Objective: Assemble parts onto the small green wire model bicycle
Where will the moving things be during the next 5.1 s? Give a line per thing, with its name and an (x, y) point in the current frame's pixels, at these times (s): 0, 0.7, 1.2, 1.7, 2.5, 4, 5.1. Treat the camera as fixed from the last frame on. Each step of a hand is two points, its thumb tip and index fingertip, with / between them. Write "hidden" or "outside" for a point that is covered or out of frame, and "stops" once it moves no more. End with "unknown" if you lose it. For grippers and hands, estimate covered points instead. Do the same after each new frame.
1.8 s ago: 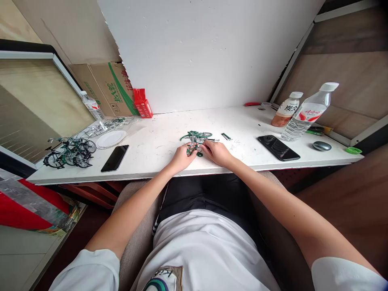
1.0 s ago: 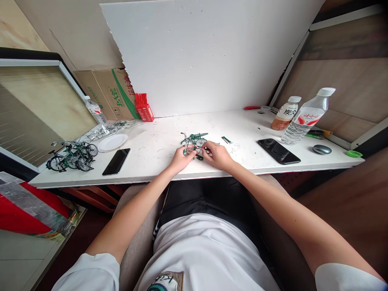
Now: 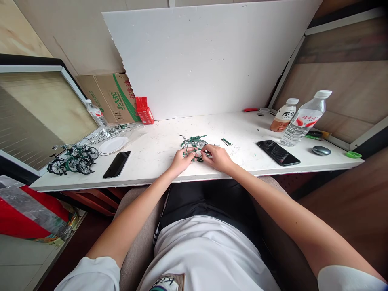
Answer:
small green model bicycle: (193, 146) (193, 146) (193, 146) (193, 147) (184, 144) (183, 142) (186, 144)
tiny silver wrench: hidden hidden hidden hidden (223, 145) hidden (229, 152)
left hand: (197, 152)/(197, 149) (197, 152)/(197, 149) (199, 153)/(200, 151) (203, 154)/(201, 158) (190, 147)/(188, 152) (190, 146)/(189, 148) (192, 150)/(190, 150)
right hand: (202, 153)/(203, 154) (202, 152)/(206, 156) (203, 154)/(208, 155) (203, 152)/(209, 155) (220, 145)/(220, 147) (209, 147)/(199, 142) (201, 153)/(200, 152)

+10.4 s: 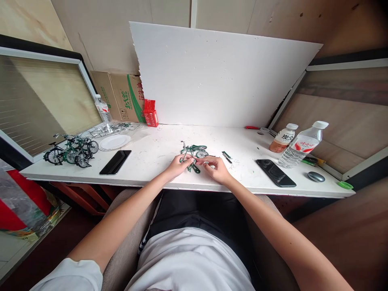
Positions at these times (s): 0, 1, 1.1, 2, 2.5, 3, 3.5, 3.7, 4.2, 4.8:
small green model bicycle: (192, 154) (185, 149) (185, 149) (191, 154) (193, 154) (193, 154) (192, 154) (192, 154) (182, 148) (173, 145)
small green chain guard: (196, 168) (195, 166) (196, 166) (193, 167) (192, 169) (191, 169) (194, 164) (193, 164) (188, 155) (179, 151)
left hand: (195, 159)/(195, 159) (191, 153)/(191, 151) (191, 154)/(191, 151) (196, 159)/(196, 158) (198, 162)/(197, 160) (197, 160)/(197, 159) (197, 168)/(197, 158) (198, 168)/(197, 158) (191, 158)/(188, 150) (183, 153)/(179, 147)
right hand: (201, 162)/(196, 163) (193, 171)/(195, 168) (195, 169)/(195, 168) (197, 163)/(196, 160) (196, 164)/(197, 162) (196, 164)/(196, 163) (197, 162)/(196, 161) (196, 162)/(196, 162) (202, 156)/(202, 158) (190, 174)/(188, 160)

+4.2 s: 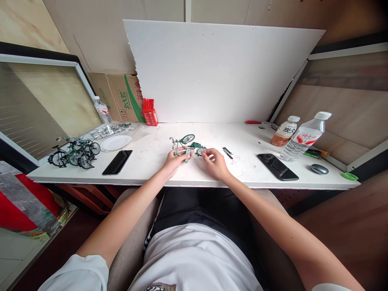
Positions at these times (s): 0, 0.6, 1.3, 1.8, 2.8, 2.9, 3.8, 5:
small green model bicycle: (182, 145) (173, 144) (175, 144) (176, 144) (178, 145) (178, 145) (179, 144) (193, 152)
small green chain guard: (188, 153) (180, 149) (181, 149) (182, 150) (183, 150) (183, 150) (182, 150) (196, 159)
left hand: (192, 156)/(188, 148) (183, 151)/(179, 145) (184, 152)/(181, 146) (185, 152)/(181, 147) (186, 153)/(182, 147) (186, 154)/(182, 147) (186, 154)/(183, 146) (201, 163)/(198, 155)
right hand: (202, 153)/(202, 155) (192, 171)/(189, 157) (194, 169)/(189, 164) (190, 219)/(187, 221) (192, 170)/(188, 164) (193, 168)/(189, 165) (196, 165)/(198, 166) (198, 158)/(199, 161)

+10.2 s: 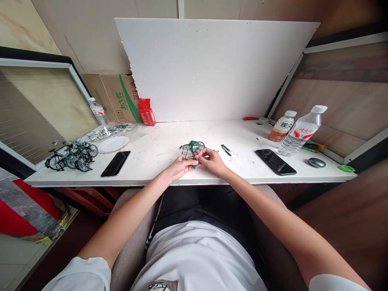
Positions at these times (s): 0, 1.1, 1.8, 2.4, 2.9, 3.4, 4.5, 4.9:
tiny silver wrench: (235, 155) (235, 155) (235, 155) (235, 155) (231, 154) (228, 153) (203, 158) (203, 158)
right hand: (196, 156)/(200, 157) (197, 155)/(199, 157) (197, 155)/(199, 157) (181, 181)/(174, 178) (208, 147)/(206, 148) (227, 152)/(229, 155) (205, 155)/(203, 157) (206, 154)/(203, 157)

